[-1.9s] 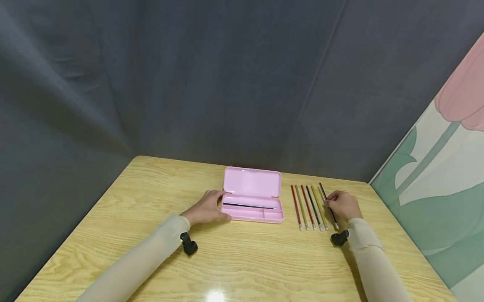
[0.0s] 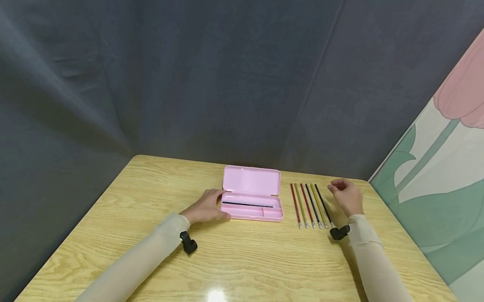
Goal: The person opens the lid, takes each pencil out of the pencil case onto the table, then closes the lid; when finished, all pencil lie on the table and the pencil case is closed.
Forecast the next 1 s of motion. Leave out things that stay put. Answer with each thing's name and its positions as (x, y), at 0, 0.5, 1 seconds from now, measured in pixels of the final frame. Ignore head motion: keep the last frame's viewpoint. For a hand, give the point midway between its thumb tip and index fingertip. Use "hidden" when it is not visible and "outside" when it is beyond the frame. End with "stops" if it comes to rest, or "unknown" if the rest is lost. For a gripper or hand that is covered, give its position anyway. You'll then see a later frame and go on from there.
right hand: (335, 185) (325, 167) (307, 165)

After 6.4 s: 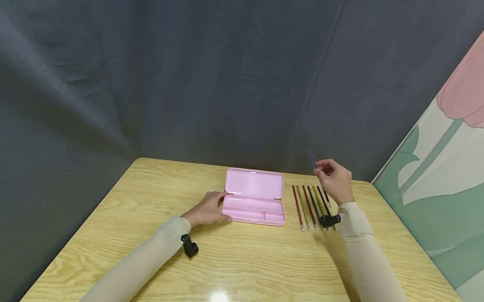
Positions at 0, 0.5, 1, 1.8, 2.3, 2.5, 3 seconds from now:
dark blue pencil: (319, 177) (340, 182) (341, 199) (334, 207) stops
right hand: (322, 167) (343, 171) (344, 189) (337, 200) (335, 201) (335, 200) (345, 184)

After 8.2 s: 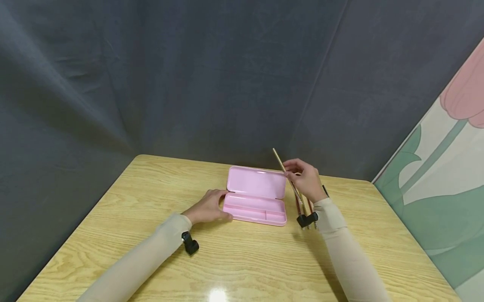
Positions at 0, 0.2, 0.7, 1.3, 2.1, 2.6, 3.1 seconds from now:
yellow pencil: (288, 175) (297, 175) (321, 175) (346, 182) (341, 207) (338, 207) (336, 207)
right hand: (289, 169) (299, 167) (324, 166) (349, 173) (344, 199) (341, 201) (342, 192)

